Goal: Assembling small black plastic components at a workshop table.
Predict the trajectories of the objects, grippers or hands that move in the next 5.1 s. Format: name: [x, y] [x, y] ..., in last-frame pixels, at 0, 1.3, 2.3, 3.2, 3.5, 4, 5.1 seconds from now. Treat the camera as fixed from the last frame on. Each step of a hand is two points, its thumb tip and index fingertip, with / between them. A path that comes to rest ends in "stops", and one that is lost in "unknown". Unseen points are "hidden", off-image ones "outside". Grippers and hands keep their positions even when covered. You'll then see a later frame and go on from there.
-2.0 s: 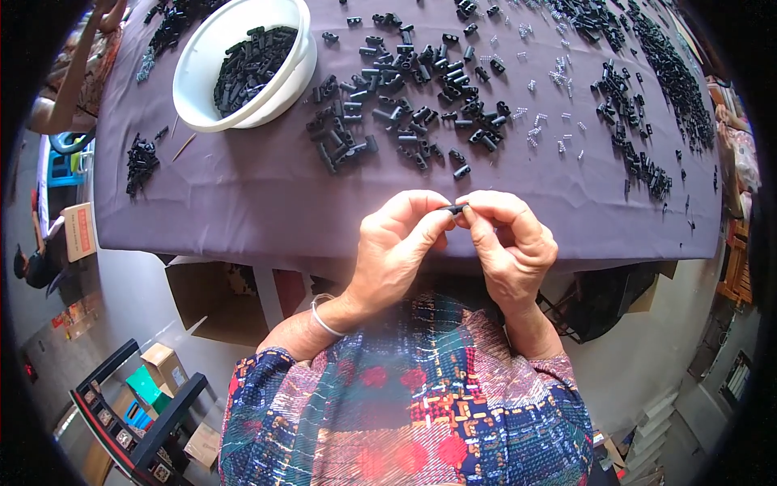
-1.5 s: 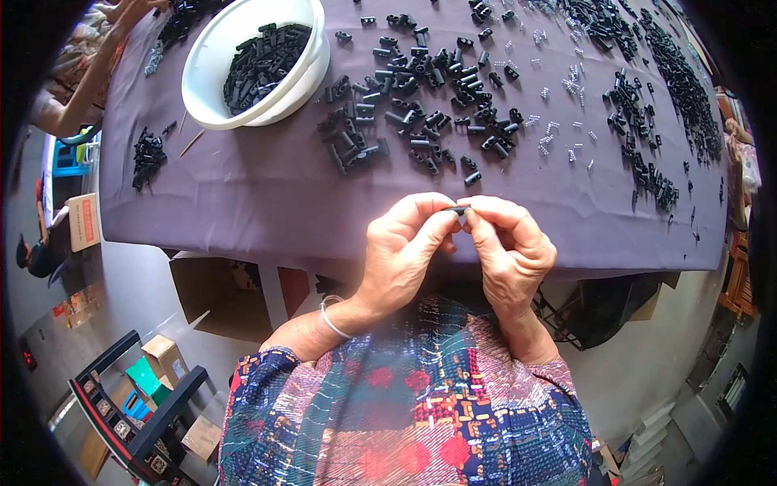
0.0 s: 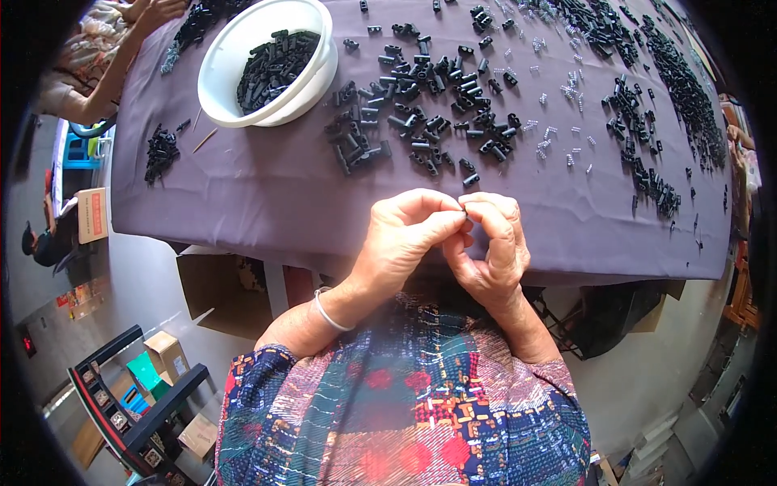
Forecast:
black plastic housing: [464, 215] [471, 225] [296, 87] hidden hidden hidden hidden
small black plastic plunger: [463, 207] [478, 219] hidden hidden hidden hidden hidden
black plastic housing: [471, 180] [471, 180] [471, 180] [471, 180] [473, 180] [463, 207] [455, 223]
small metal spring: hidden hidden hidden [524, 167] [506, 183] [495, 200] [460, 223]
left hand: [455, 213]/[460, 211] [451, 214]/[458, 207] [292, 100]/[283, 90] [436, 205]/[434, 194] [459, 190]/[460, 176] [454, 223]/[449, 203] [454, 237]/[449, 214]
right hand: [451, 226]/[469, 203] [465, 227]/[483, 223] [481, 178]/[488, 147] [527, 174]/[534, 168] [507, 190]/[516, 181] [497, 208]/[504, 197] [470, 230]/[466, 214]

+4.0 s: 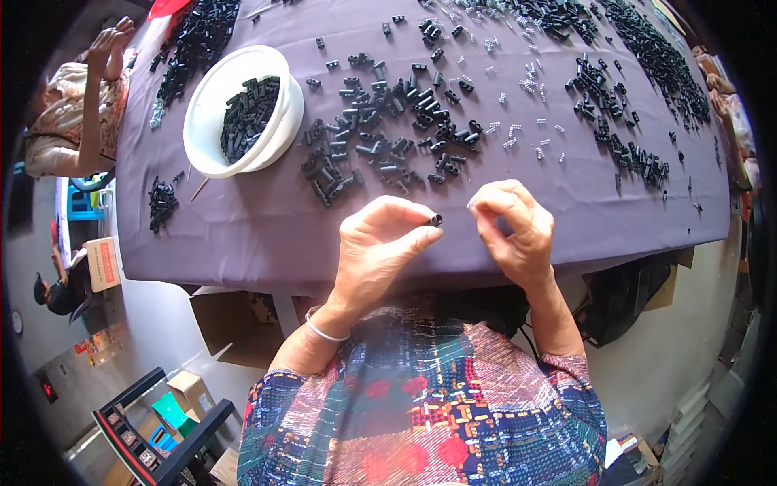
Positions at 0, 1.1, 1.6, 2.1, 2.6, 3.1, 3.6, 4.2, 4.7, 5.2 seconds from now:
black plastic housing: [436, 220] [431, 236] [433, 236] [433, 236] [434, 232] [442, 241] [442, 238] [441, 239] [442, 239] [437, 228]
small metal spring: [470, 207] [437, 235] hidden hidden hidden hidden hidden hidden hidden hidden
small black plastic plunger: hidden hidden hidden [473, 162] [454, 224] [456, 239] [455, 238] [452, 239] [449, 239] [446, 227]
left hand: [433, 236]/[425, 217] [436, 248]/[427, 228] [430, 250]/[432, 238] [432, 248]/[431, 237] [432, 246]/[431, 232] [441, 249]/[438, 239] [441, 248]/[436, 237] [441, 250]/[436, 235] [441, 247]/[436, 233] [438, 238]/[438, 232]
right hand: [474, 214]/[477, 203] [449, 240]/[440, 226] [467, 221]/[462, 207] [481, 172]/[481, 159] [466, 229]/[465, 218] [471, 243]/[463, 233] [471, 245]/[463, 234] [468, 243]/[460, 235] [468, 245]/[459, 236] [458, 240]/[449, 221]

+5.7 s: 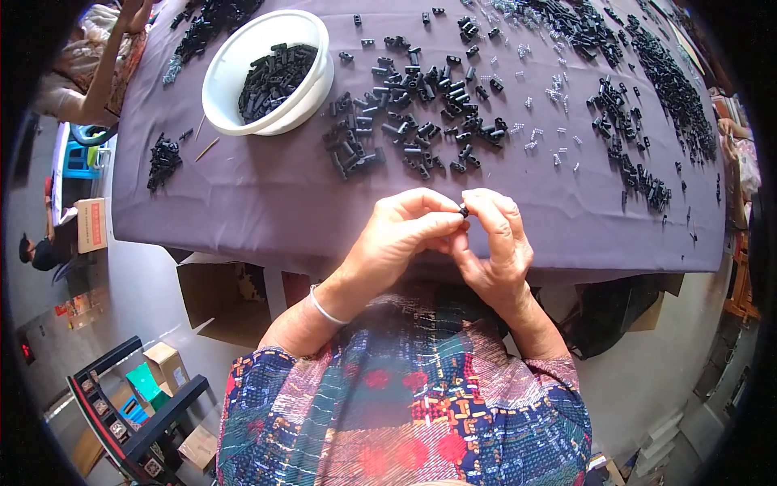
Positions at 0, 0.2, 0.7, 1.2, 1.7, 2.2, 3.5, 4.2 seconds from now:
black plastic housing: [464, 214] [465, 215] [464, 213] [467, 224] [466, 227] [470, 231] hidden hidden
small black plastic plunger: [464, 208] [467, 207] [466, 210] [469, 216] [472, 221] [475, 227] hidden hidden
black plastic housing: [458, 168] [458, 168] [458, 168] [458, 168] [458, 168] [458, 168] [461, 165] [473, 200]
left hand: [450, 215]/[457, 212] [451, 210]/[462, 210] [456, 215]/[460, 213] [463, 223]/[463, 225] [449, 211]/[452, 210] [450, 218]/[456, 220] [334, 125]/[325, 105] [458, 214]/[455, 197]
right hand: [459, 228]/[469, 196] [461, 227]/[473, 198] [454, 230]/[477, 192] [461, 237]/[472, 210] [466, 230]/[481, 225] [462, 233]/[482, 236] [472, 177]/[469, 161] [475, 210]/[486, 194]

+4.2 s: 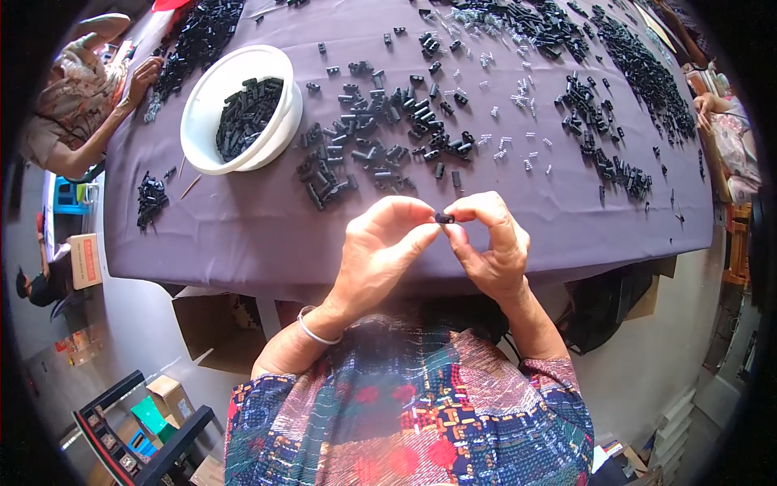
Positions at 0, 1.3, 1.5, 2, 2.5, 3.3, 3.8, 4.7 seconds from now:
black plastic housing: [443, 217] [434, 228] [433, 230] [430, 224] [431, 227] [402, 230] [407, 231] [424, 224]
small metal spring: hidden hidden [494, 153] [452, 224] [438, 225] hidden hidden hidden
left hand: [432, 231]/[429, 215] [424, 237]/[423, 229] [424, 238]/[422, 230] [424, 232]/[424, 223] [426, 234]/[425, 222] [396, 234]/[406, 228] [402, 237]/[413, 231] [417, 232]/[420, 223]
right hand: [450, 225]/[457, 209] [489, 176]/[490, 165] [492, 169]/[494, 158] [462, 226]/[458, 216] [450, 231]/[443, 218] [424, 195]/[427, 184] [438, 192]/[421, 176] [453, 228]/[449, 216]

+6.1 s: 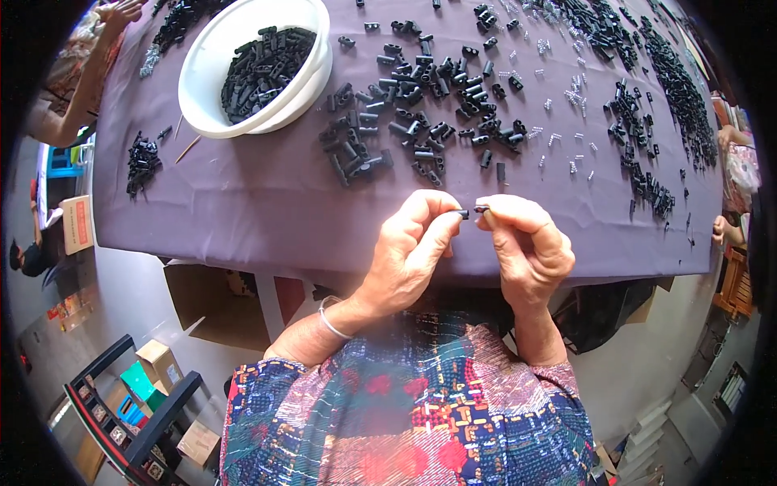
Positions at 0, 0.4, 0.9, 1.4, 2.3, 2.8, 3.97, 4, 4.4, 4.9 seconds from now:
small black plastic plunger: [481, 208] [471, 211] [472, 216] [469, 211] [471, 211] [468, 212] [469, 217] [469, 216] [466, 213] [463, 208]
right hand: [483, 221]/[488, 212] [475, 225]/[480, 214] [484, 226]/[484, 216] [475, 225]/[477, 211] [483, 218]/[481, 208] [480, 218]/[479, 210] [482, 227]/[482, 214] [481, 227]/[482, 213] [474, 223]/[476, 216] [461, 234]/[472, 205]

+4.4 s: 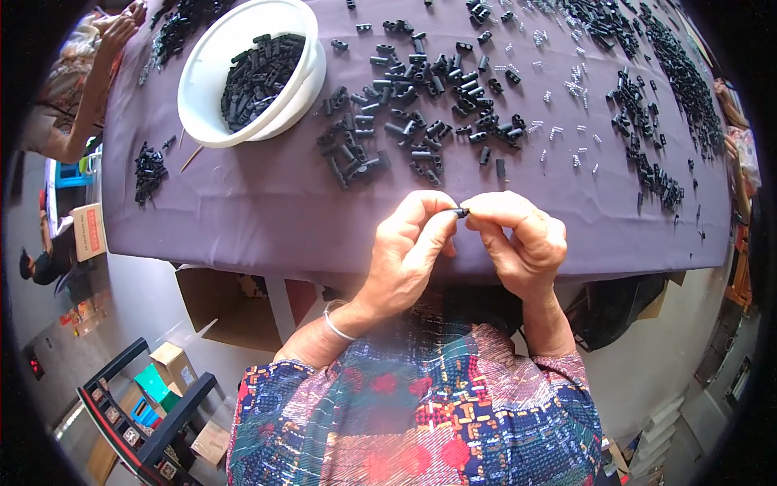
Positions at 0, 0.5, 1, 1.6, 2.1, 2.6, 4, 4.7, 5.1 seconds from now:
black plastic housing: [459, 213] [458, 210] [468, 222] [476, 212] [478, 220] [481, 227] hidden hidden hidden
small black plastic plunger: [465, 211] [461, 206] [473, 214] [476, 207] [481, 215] [486, 222] hidden hidden hidden
black plastic housing: [500, 168] [500, 168] [500, 168] [500, 168] [500, 168] [500, 168] hidden [499, 195] hidden
left hand: [450, 217]/[455, 209] [446, 214]/[453, 206] [446, 213]/[466, 211] [464, 215]/[473, 211] [473, 227]/[476, 224] [457, 217]/[461, 207] [385, 179]/[376, 166] [465, 210]/[467, 194] [465, 222]/[461, 212]
right hand: [474, 222]/[475, 214] [461, 232]/[469, 204] [468, 230]/[479, 203] [467, 232]/[491, 192] [471, 239]/[484, 207] [477, 231]/[488, 210] [498, 175]/[503, 165] [498, 203]/[513, 184] [478, 235]/[480, 213]

